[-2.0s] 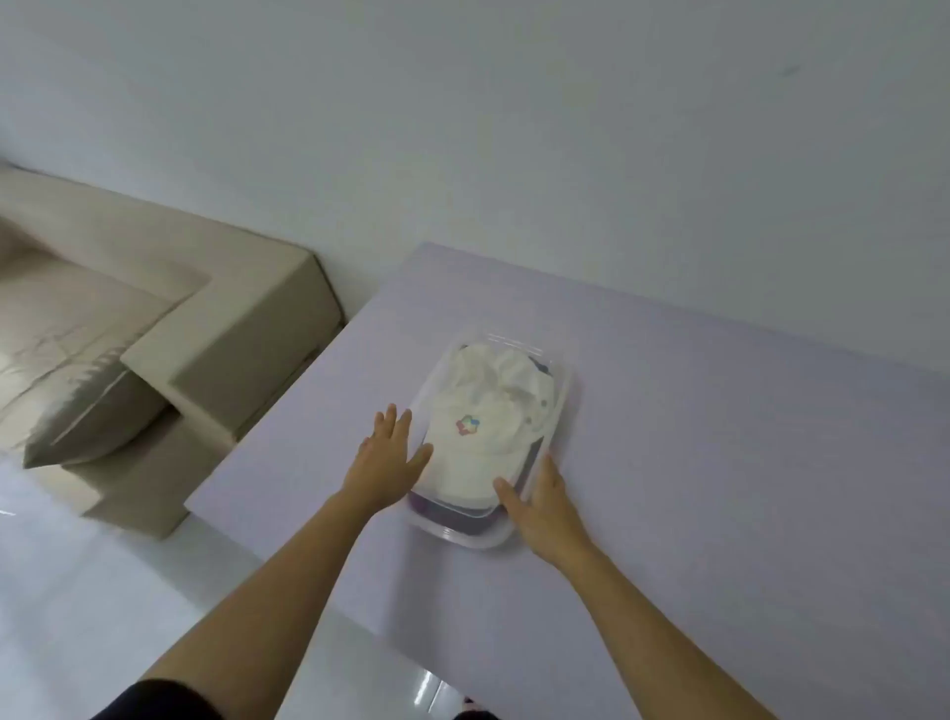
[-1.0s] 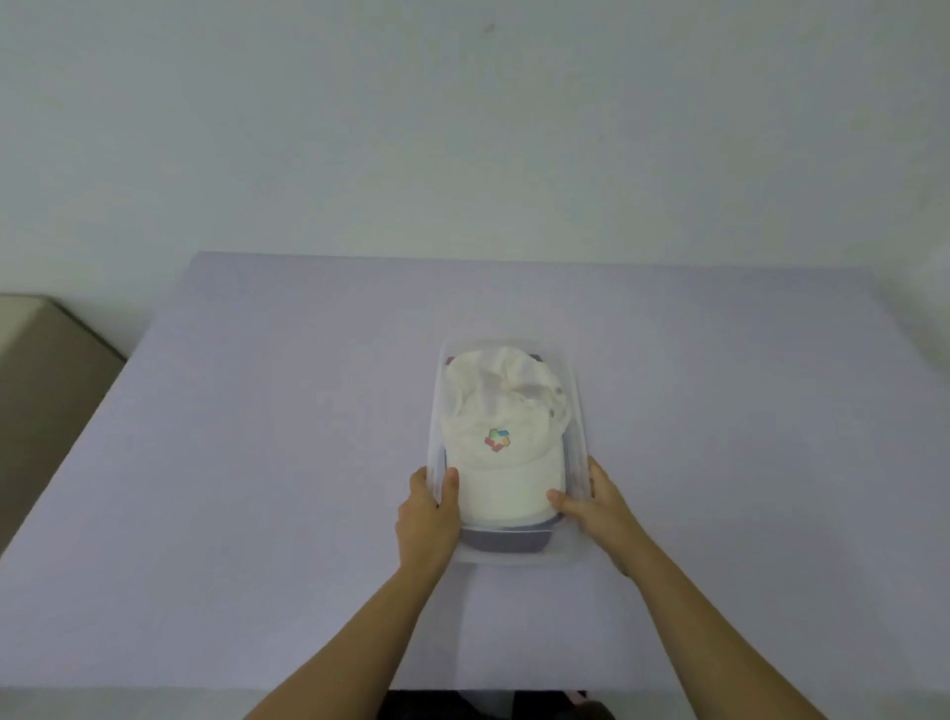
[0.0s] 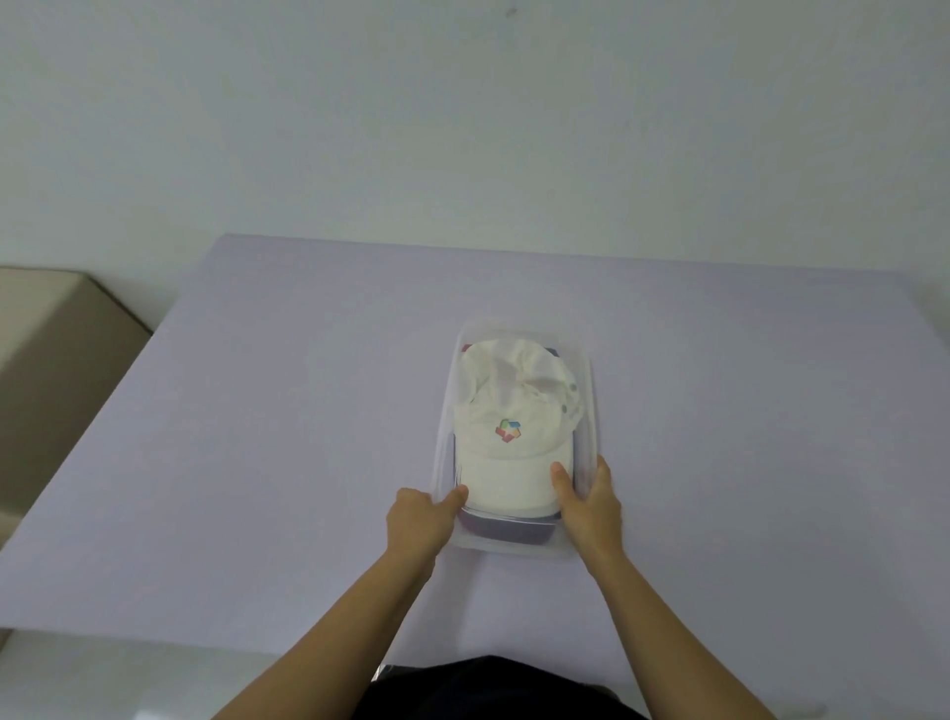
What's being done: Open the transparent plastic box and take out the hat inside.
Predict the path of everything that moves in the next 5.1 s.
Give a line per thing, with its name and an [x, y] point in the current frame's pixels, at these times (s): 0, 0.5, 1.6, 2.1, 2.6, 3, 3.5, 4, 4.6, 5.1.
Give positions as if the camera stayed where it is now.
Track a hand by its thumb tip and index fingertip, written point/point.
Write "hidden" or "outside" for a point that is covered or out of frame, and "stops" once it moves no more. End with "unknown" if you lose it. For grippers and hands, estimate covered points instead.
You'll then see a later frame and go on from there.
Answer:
transparent plastic lid: [517, 423] [517, 416] [383, 430] stops
white cap with colorful logo: [515, 425] [515, 425] [515, 425] [515, 425] [515, 425] [525, 392] [515, 405] [609, 310] [637, 357] [640, 335]
left hand: [462, 484]/[437, 514] [469, 479]/[441, 488] [322, 476]/[304, 456] [330, 486]/[302, 466] [448, 415]/[427, 395] [441, 415]/[439, 406] [447, 413]/[453, 416] stops
right hand: [556, 464]/[596, 452] [583, 447]/[591, 448] [582, 520]/[596, 450] [581, 519]/[596, 453] [544, 519]/[511, 434] [584, 480]/[555, 418] [534, 478]/[515, 432] [699, 376]/[692, 339] [701, 420]/[655, 373] [666, 412]/[634, 358]

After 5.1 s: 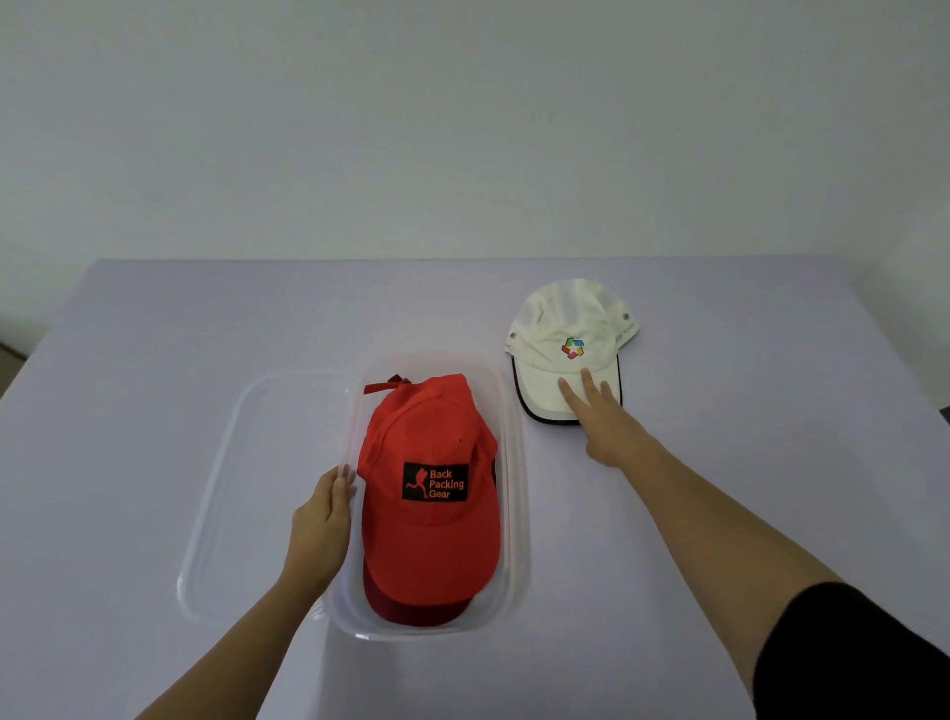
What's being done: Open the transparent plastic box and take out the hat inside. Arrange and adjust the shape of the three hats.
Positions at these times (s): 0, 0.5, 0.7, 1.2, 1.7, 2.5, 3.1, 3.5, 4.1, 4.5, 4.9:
red cap with black patch: [430, 488] [430, 488] [425, 471] [474, 391] [719, 435] [718, 394] stops
gray cap with maroon brim: [417, 610] [417, 610] [417, 610] [417, 610] [417, 610] [417, 610] [440, 501] [433, 494] [450, 450] [616, 505] [620, 524]
left hand: [342, 470]/[354, 468] [336, 475]/[355, 478] [339, 477]/[354, 479] [386, 383]/[426, 390] [654, 397]/[666, 428] [709, 420]/[672, 374] [472, 478]/[442, 431] [409, 515]/[387, 492] [407, 454]/[385, 425] [603, 556]/[579, 483] [630, 634]/[644, 538]
right hand: [596, 437]/[559, 378] [454, 598]/[412, 482] [449, 559]/[410, 480] [517, 481]/[493, 435] [756, 568]/[811, 474] [747, 464]/[767, 419] [558, 495]/[558, 453] [429, 524]/[477, 467] [462, 481]/[503, 400] [650, 510]/[680, 468] [671, 530]/[664, 509]

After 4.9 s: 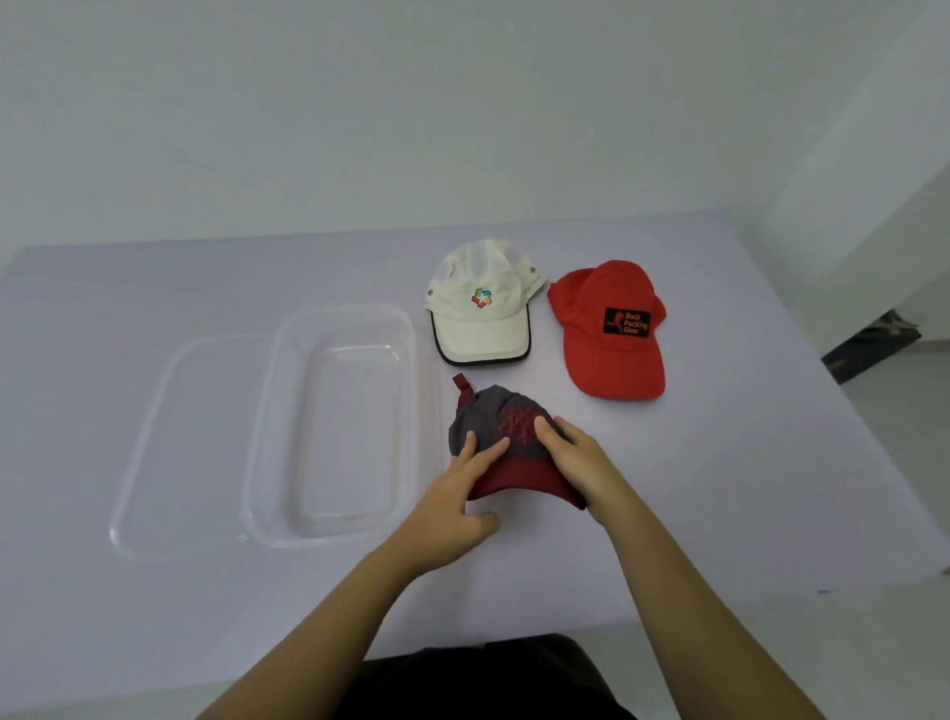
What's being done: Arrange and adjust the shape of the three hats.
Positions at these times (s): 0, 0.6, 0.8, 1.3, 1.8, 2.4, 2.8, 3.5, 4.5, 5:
gray cap with maroon brim: [514, 441] [502, 420] [505, 407] [500, 417] [502, 414] [520, 403] [518, 388] [519, 379] [509, 415] [522, 438]
left hand: [496, 509]/[510, 433] [493, 458]/[499, 403] [495, 461]/[511, 412] [516, 456]/[510, 411] [508, 452]/[516, 411] [500, 446]/[510, 393] [482, 440]/[483, 378] [516, 422]/[518, 361] [474, 319]/[499, 339] [510, 318]/[544, 335]
right hand: [536, 427]/[543, 419] [560, 486]/[548, 422] [566, 474]/[563, 415] [545, 452]/[538, 412] [547, 451]/[538, 386] [557, 444]/[533, 382] [558, 446]/[549, 370] [556, 430]/[560, 352] [565, 484]/[529, 419] [558, 393]/[528, 347]

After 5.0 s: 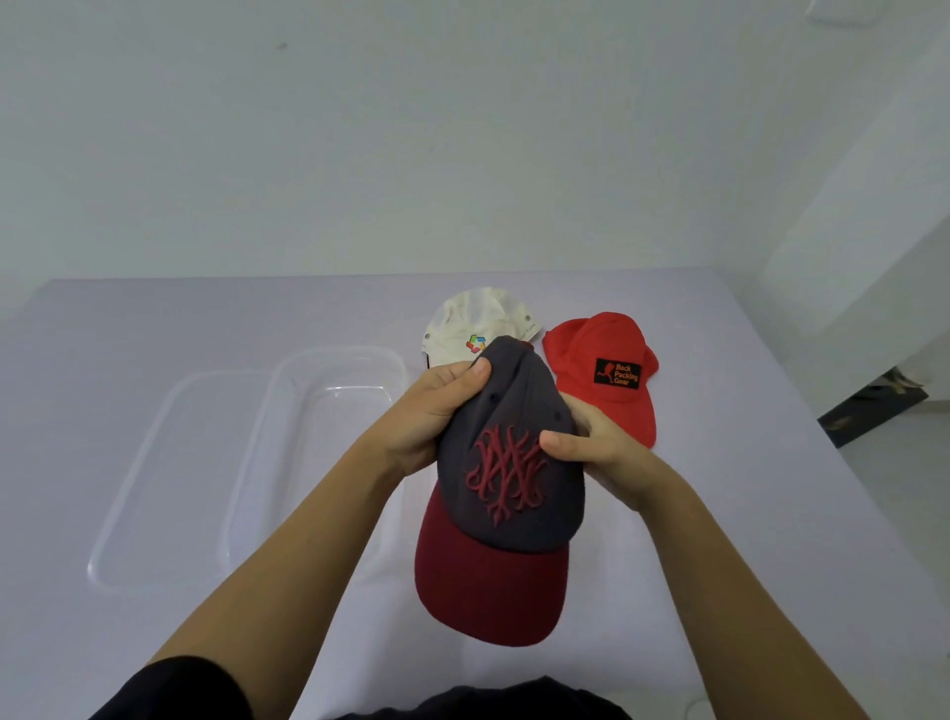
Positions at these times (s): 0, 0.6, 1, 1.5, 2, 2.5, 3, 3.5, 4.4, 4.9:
gray cap with maroon brim: [503, 487] [505, 504] [505, 517] [508, 504] [508, 496] [505, 505] [506, 512] [504, 517] [503, 507] [508, 502]
left hand: [490, 369]/[523, 386] [510, 448]/[525, 440] [509, 466]/[487, 458] [476, 443]/[465, 451] [471, 433]/[469, 443] [475, 435]/[475, 444] [476, 432]/[477, 445] [472, 425]/[461, 451] [444, 458]/[458, 458] [443, 452]/[453, 461]
right hand: [530, 446]/[509, 397] [525, 452]/[509, 426] [516, 473]/[518, 464] [542, 454]/[543, 449] [527, 447]/[530, 438] [531, 456]/[527, 436] [547, 439]/[539, 436] [556, 435]/[543, 443] [557, 452]/[544, 456] [560, 435]/[559, 450]

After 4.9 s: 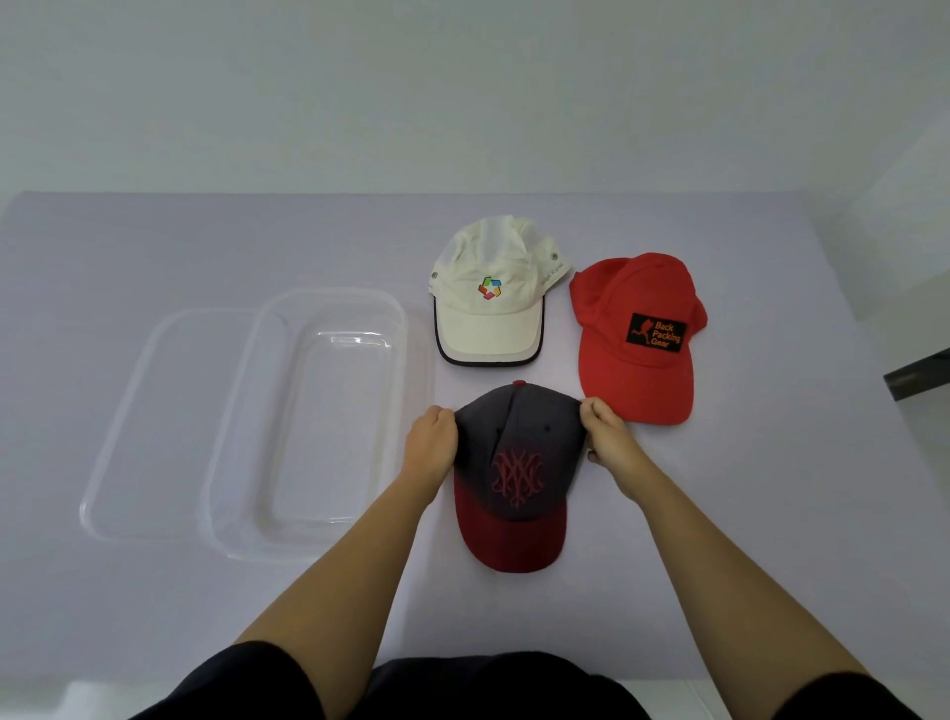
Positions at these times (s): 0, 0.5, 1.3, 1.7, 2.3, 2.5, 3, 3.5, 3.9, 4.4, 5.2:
red cap with black patch: [638, 337] [638, 337] [638, 337] [638, 337] [648, 335] [652, 334] [702, 326] [725, 329] [737, 341] [698, 387] [701, 380]
gray cap with maroon brim: [515, 474] [515, 474] [512, 470] [492, 459] stops
left hand: [445, 419]/[455, 430] [446, 407]/[455, 423] [478, 387]/[476, 396] [454, 350]/[452, 343] [614, 410]/[612, 348] [624, 399]/[617, 345] [663, 397]/[642, 328] [674, 396]/[676, 328] [692, 423]/[676, 344] [628, 379]/[635, 337] [634, 423]/[669, 348]
right hand: [580, 404]/[578, 423] [571, 402]/[564, 416] [522, 512]/[557, 459] [546, 480]/[587, 439] [670, 420]/[698, 378] [679, 417]/[704, 372] [714, 401]/[765, 348] [729, 396]/[756, 344] [728, 416]/[772, 366] [731, 492]/[727, 433] [744, 472]/[773, 386]

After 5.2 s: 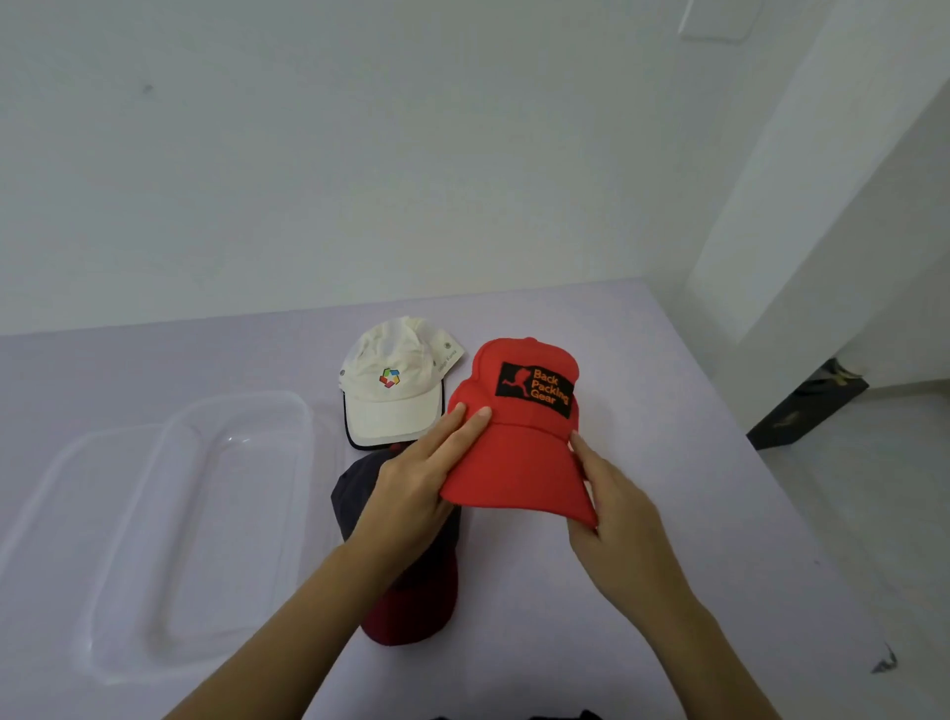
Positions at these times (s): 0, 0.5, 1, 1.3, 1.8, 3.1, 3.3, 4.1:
red cap with black patch: [520, 423] [500, 420] [505, 410] [494, 417] [540, 423] [547, 433] [529, 446] [522, 437]
left hand: [465, 465]/[478, 398] [468, 464]/[479, 400] [472, 455]/[480, 387] [494, 449]/[492, 393] [457, 374]/[453, 338] [496, 343]/[523, 347] [495, 330]/[514, 356] [470, 324]/[475, 347]
right hand: [569, 496]/[574, 420] [549, 471]/[514, 480] [556, 459]/[541, 388] [523, 472]/[530, 402] [583, 491]/[553, 437] [628, 365]/[578, 337] [583, 345]/[550, 342] [563, 353]/[566, 379]

